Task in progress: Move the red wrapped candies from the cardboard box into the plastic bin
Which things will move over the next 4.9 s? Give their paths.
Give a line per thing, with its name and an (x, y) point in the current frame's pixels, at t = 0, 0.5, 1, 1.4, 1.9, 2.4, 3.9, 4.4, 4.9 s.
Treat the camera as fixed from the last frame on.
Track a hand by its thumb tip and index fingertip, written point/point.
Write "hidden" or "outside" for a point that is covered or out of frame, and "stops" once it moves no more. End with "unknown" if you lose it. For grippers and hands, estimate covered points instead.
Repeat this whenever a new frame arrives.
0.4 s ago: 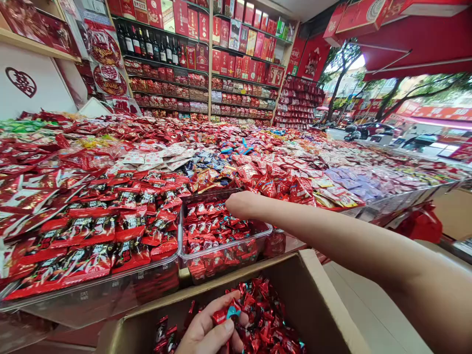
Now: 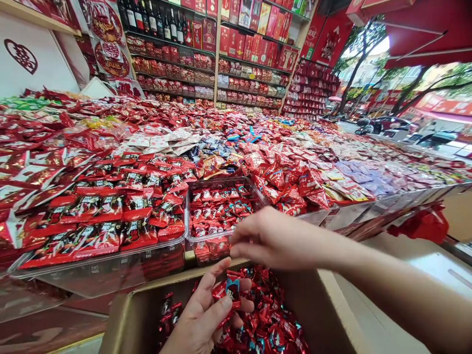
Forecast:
handful of red and teal wrapped candies: (227, 291) (238, 313) (215, 295) (210, 299) (219, 311) (223, 314) (227, 310) stops
red and teal wrapped candy: hidden (250, 304) (225, 280) (238, 228) hidden hidden hidden hidden hidden
left hand: (233, 294)/(228, 262) (255, 324)/(249, 275) (236, 289)/(240, 276) (229, 291)/(237, 277) (238, 305)/(246, 296) (241, 309)/(248, 299) (230, 336)/(249, 297) (232, 338)/(250, 298) (232, 341)/(251, 301)
right hand: (235, 253)/(235, 256) (255, 295)/(255, 303) (233, 315)/(230, 299) (244, 238)/(247, 241) (242, 203)/(243, 206) (235, 209)/(234, 207) (237, 226)/(231, 233) (233, 239)/(227, 236) (233, 231)/(230, 229)

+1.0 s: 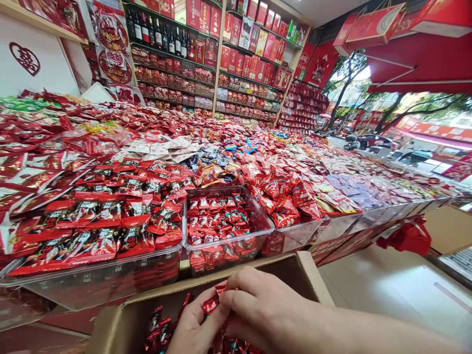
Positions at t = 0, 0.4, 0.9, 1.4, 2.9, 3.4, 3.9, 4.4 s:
handful of red and teal wrapped candies: (211, 306) (207, 310) (215, 323) (219, 326) (222, 323) stops
red and teal wrapped candy: (222, 290) (236, 236) hidden hidden hidden hidden hidden hidden
left hand: (233, 299)/(236, 286) (226, 300)/(233, 287) (235, 315)/(242, 307) (237, 320)/(243, 310) (224, 351)/(244, 308) (226, 353)/(246, 310) stops
right hand: (229, 326)/(226, 310) (241, 246)/(244, 250) (239, 212)/(240, 215) (232, 218)/(231, 216) (233, 236)/(227, 243) (230, 248)/(224, 245) (229, 240)/(226, 238) (243, 230)/(241, 228)

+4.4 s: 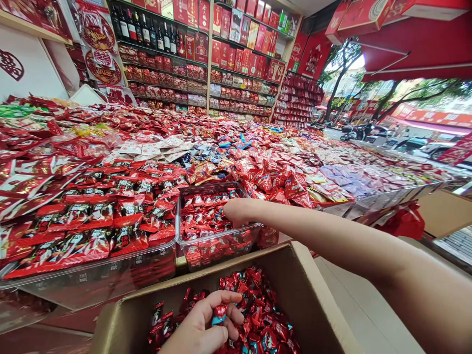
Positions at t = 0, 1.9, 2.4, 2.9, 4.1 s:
handful of red and teal wrapped candies: (219, 315) hidden hidden (228, 314) (264, 333)
right hand: (237, 225)/(236, 223) (235, 228)/(235, 226) (229, 218)/(228, 216) (247, 305)/(232, 291) (297, 317)/(283, 287)

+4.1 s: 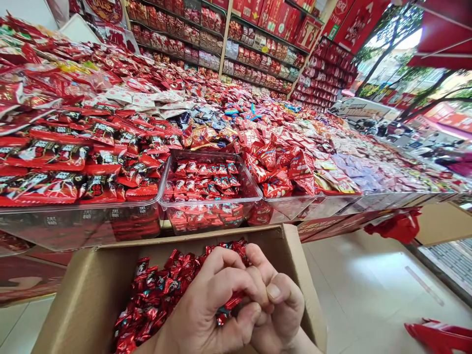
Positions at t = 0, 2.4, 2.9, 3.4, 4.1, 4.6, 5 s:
handful of red and teal wrapped candies: (231, 305) hidden hidden (205, 287) (208, 287) stops
right hand: (270, 295)/(261, 264) (244, 293)/(247, 277) (230, 191)/(231, 197) (227, 201)/(228, 202) (237, 214)/(240, 209) (237, 210)/(241, 204) (236, 215)/(242, 205)

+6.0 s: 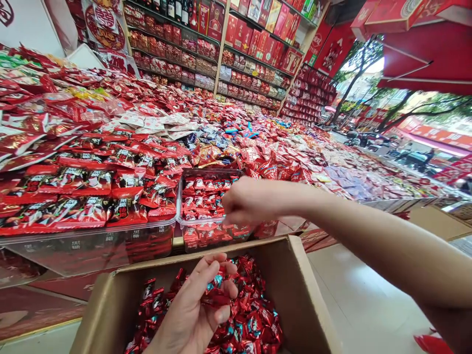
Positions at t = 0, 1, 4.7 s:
left hand: (216, 262)/(223, 256) (227, 274)/(230, 270) unknown
right hand: (231, 227)/(238, 228) (249, 221)/(250, 221) (247, 224)/(247, 221)

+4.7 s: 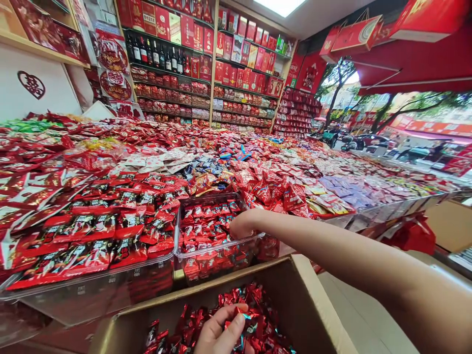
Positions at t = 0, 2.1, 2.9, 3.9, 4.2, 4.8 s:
handful of red and teal wrapped candies: hidden (243, 328) (245, 329) (244, 322) (245, 322) (233, 311)
right hand: (249, 249)/(249, 245) (241, 237)/(238, 238) unknown

